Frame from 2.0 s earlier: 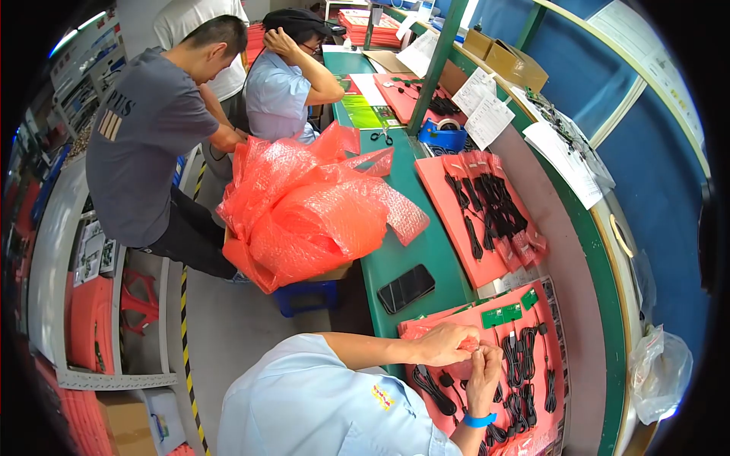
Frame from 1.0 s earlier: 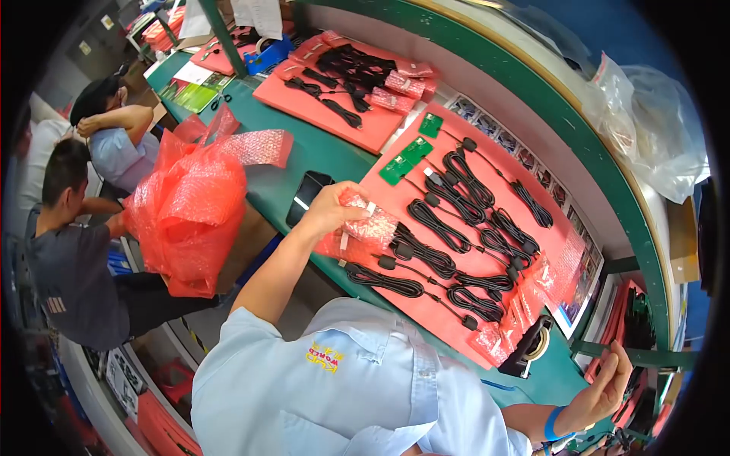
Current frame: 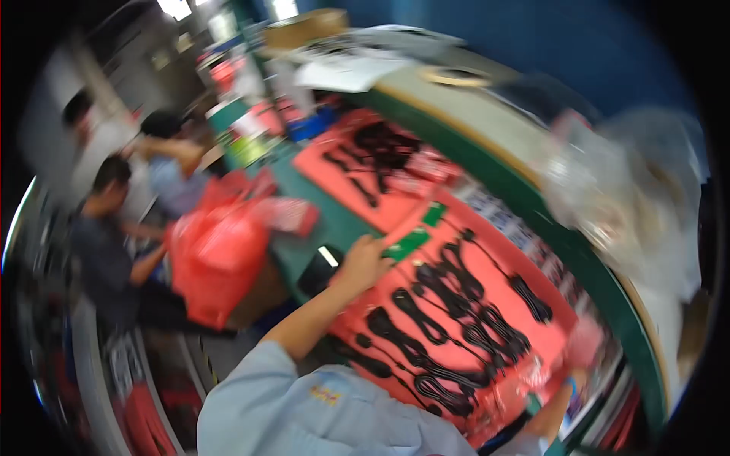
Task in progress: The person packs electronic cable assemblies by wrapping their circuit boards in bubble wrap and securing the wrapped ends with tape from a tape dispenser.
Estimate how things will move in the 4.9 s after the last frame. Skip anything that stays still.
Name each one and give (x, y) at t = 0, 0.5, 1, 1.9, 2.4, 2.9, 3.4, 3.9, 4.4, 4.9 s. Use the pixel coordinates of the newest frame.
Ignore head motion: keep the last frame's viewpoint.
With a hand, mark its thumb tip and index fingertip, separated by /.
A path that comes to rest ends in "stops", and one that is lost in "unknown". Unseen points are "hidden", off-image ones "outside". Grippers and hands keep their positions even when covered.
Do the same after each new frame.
black cable with green circuit board: (396, 252) (390, 258) (389, 271) (385, 316) (401, 307) (380, 307) (377, 313) (374, 314) (365, 321) (360, 320)
pink bubble wrap sheet: (582, 344) (579, 357) (566, 381) (466, 286) (402, 290) (383, 282) (382, 295) (384, 302) (361, 325) (354, 328)
left hand: (390, 261)/(386, 250) (387, 260)/(381, 247) (380, 281)/(378, 273) (363, 325)/(364, 316) (336, 287)/(368, 269) (345, 286)/(364, 285) (348, 298)/(367, 299) (359, 322)/(377, 297) (343, 302)/(364, 292) (350, 325)/(371, 309)
right hand: (574, 366)/(576, 371) (592, 364)/(597, 360) (585, 380)/(586, 374) (424, 317)/(418, 301) (398, 324)/(405, 309) (387, 320)/(410, 283) (385, 325)/(405, 284) (386, 329)/(398, 291) (390, 334)/(377, 312) (381, 348)/(370, 316)

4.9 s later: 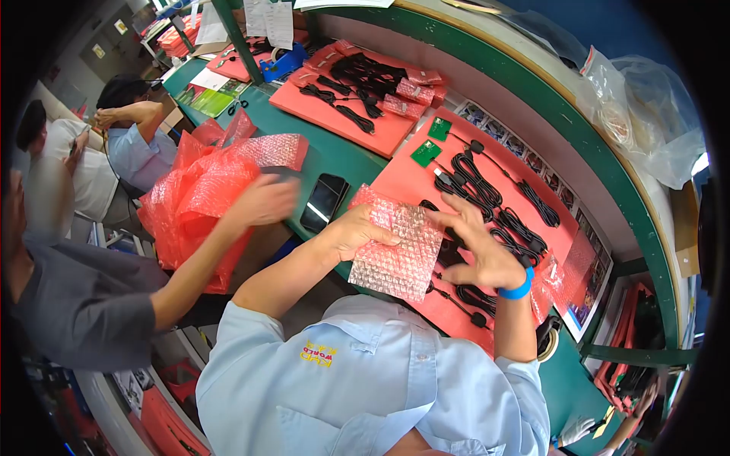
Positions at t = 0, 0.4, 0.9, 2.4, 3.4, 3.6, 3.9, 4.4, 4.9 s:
black cable with green circuit board: (405, 234) (395, 229) (386, 250) (396, 219) (403, 210) (405, 217) (409, 224) (395, 228) (393, 227)
pink bubble wrap sheet: (397, 245) (391, 238) (386, 250) (396, 219) (403, 210) (405, 217) (409, 224) (395, 228) (393, 227)
small piece of white tape: hidden hidden hidden (539, 363) (530, 377) (535, 349) (445, 247) (407, 219) (410, 219)
left hand: (399, 240)/(415, 220) (392, 246)/(401, 212) (388, 263)/(400, 225) (400, 214)/(404, 200) (404, 200)/(406, 188) (396, 199)/(399, 190) (397, 205)/(405, 200) (395, 212)/(403, 208) (406, 228)/(407, 218)
right hand: (442, 256)/(429, 221) (404, 275)/(394, 257) (412, 246)/(416, 243) (539, 368)/(544, 366) (530, 391)/(530, 390) (539, 351)/(544, 346) (453, 252)/(470, 229) (411, 217)/(429, 199) (417, 215)/(430, 206)

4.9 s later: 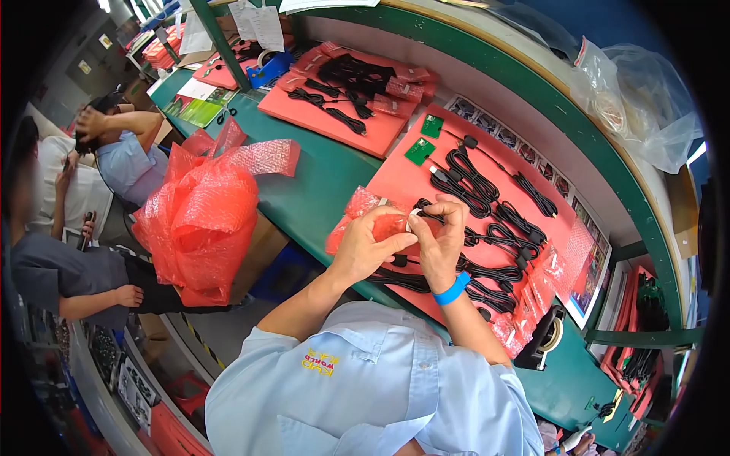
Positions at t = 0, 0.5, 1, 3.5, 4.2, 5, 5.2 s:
black cable with green circuit board: (394, 229) (391, 221) (396, 212) (372, 183) (372, 183) hidden hidden
black cable with green circuit board: (420, 150) (420, 150) (420, 150) (431, 186) (444, 197) (459, 210) (460, 231)
pink bubble wrap sheet: (394, 229) (391, 221) (396, 212) (372, 183) (372, 183) hidden hidden
pink bubble wrap sheet: (575, 252) (575, 252) (575, 252) (605, 259) (468, 156) (426, 204) (410, 197)
left hand: (407, 230)/(407, 220) (404, 225)/(398, 213) (403, 210)/(401, 199) (432, 207)/(427, 202) (446, 223)/(447, 221) (417, 168)/(413, 149) (423, 202)/(439, 190)
right hand: (417, 216)/(430, 206) (415, 216)/(416, 212) (417, 216)/(420, 213) (614, 276)/(612, 271) (468, 209)/(457, 202) (469, 229)/(467, 215) (472, 244)/(469, 222)

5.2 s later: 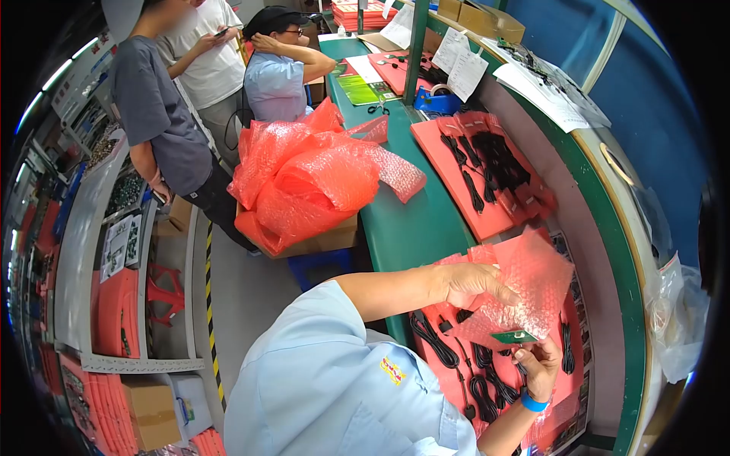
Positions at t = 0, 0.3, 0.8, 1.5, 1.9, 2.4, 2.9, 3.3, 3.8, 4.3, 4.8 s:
black cable with green circuit board: (514, 336) (512, 329) (515, 321) (508, 328) (502, 317) (492, 308) (485, 310) (484, 318) (488, 318) (495, 324) (503, 292)
pink bubble wrap sheet: (516, 291) (533, 299) (528, 305) (495, 335) (484, 330) (476, 319) (473, 317) (484, 318) (488, 318) (495, 324) (503, 292)
left hand: (517, 300)/(527, 298) (514, 299)/(526, 297) (514, 302)/(526, 307) (520, 289)/(530, 305) (500, 323)/(514, 314) (480, 317)/(503, 304) (473, 315)/(493, 305) (486, 329)/(507, 310) (483, 342)/(508, 309) (494, 313)/(501, 305) (499, 280)/(505, 274)
right hand: (517, 351)/(526, 334) (515, 351)/(535, 321) (522, 343)/(535, 313) (518, 344)/(526, 315) (514, 337)/(520, 313) (495, 363)/(513, 326) (471, 351)/(476, 337) (497, 327)/(504, 328) (498, 327)/(505, 334) (559, 369)/(565, 367) outside

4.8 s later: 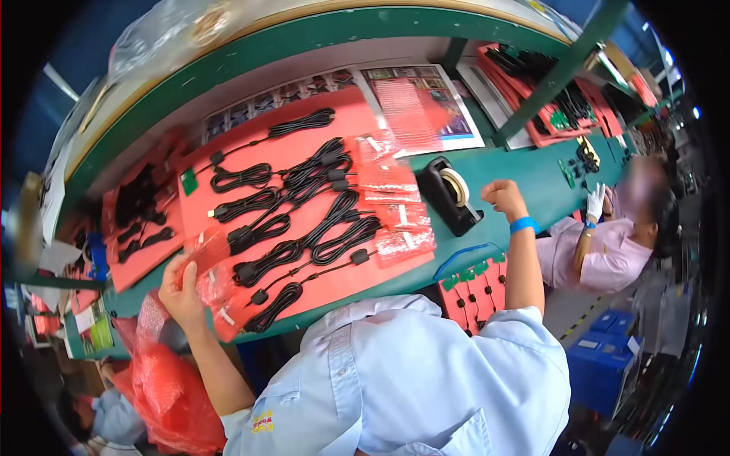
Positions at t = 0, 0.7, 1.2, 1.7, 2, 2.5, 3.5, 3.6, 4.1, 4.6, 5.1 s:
black cable with green circuit board: (205, 253) (216, 267) (216, 269) (223, 267) (214, 275) (214, 276) (213, 271) (214, 268) (202, 241) (197, 242) (200, 224)
pink bubble wrap sheet: (205, 253) (216, 267) (216, 269) (223, 267) (214, 275) (214, 276) (213, 271) (214, 268) (202, 241) (197, 242) (200, 224)
small piece of white tape: hidden (477, 215) (477, 216) (224, 285) (202, 271) (201, 269) (211, 269) (212, 266) (191, 223) hidden hidden
left hand: (191, 265)/(186, 256) (206, 278)/(201, 269) (203, 274)/(199, 268) (202, 277)/(201, 274) (198, 277)/(199, 275) (200, 275)/(201, 272) (208, 274)/(190, 267) (207, 271)/(189, 264) (174, 234)/(163, 231) (173, 226)/(160, 216) (180, 191)/(173, 192)
right hand: (484, 196)/(484, 193) (484, 221)/(484, 210) (496, 225)/(493, 214) (224, 280)/(211, 256) (205, 271)/(193, 249) (205, 262)/(192, 254) (216, 272)/(214, 264) (218, 274)/(217, 264) (208, 241)/(200, 221) (181, 229)/(186, 222) (209, 183)/(218, 161)

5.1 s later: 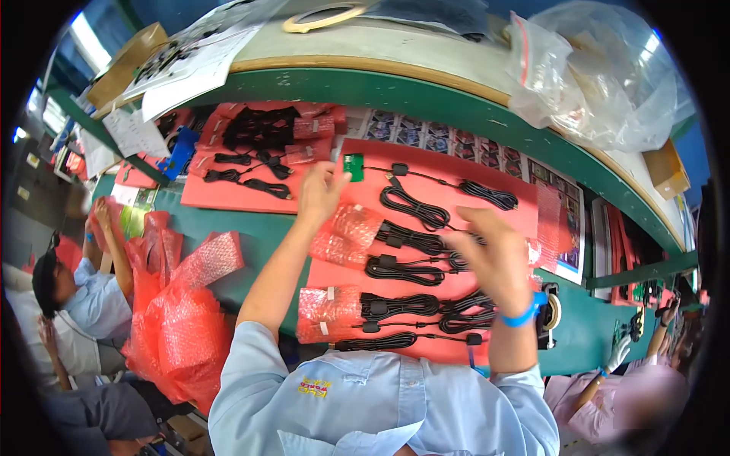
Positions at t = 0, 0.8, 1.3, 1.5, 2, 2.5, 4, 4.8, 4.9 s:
black cable with green circuit board: (354, 168) (362, 158) (366, 198) (365, 200) (392, 227) (384, 246) (370, 293) (367, 312) (375, 315)
pink bubble wrap sheet: (549, 226) (549, 226) (552, 222) (570, 224) (488, 178) (370, 164) (314, 289) (304, 272) (293, 267)
left hand: (346, 175)/(334, 168) (362, 158)/(360, 153) (365, 194)/(363, 188) (366, 193)/(363, 189) (383, 232)/(384, 223) (383, 252)/(384, 239) (318, 279)/(338, 264) (303, 264)/(319, 247) (292, 260)/(308, 243)
right hand: (452, 236)/(465, 216) (548, 233)/(560, 235) (553, 232)/(557, 234) (572, 231)/(574, 232) (472, 191)/(475, 172) (394, 225)/(384, 229) (391, 310)/(377, 298) (399, 308)/(394, 295) (404, 317)/(400, 306)

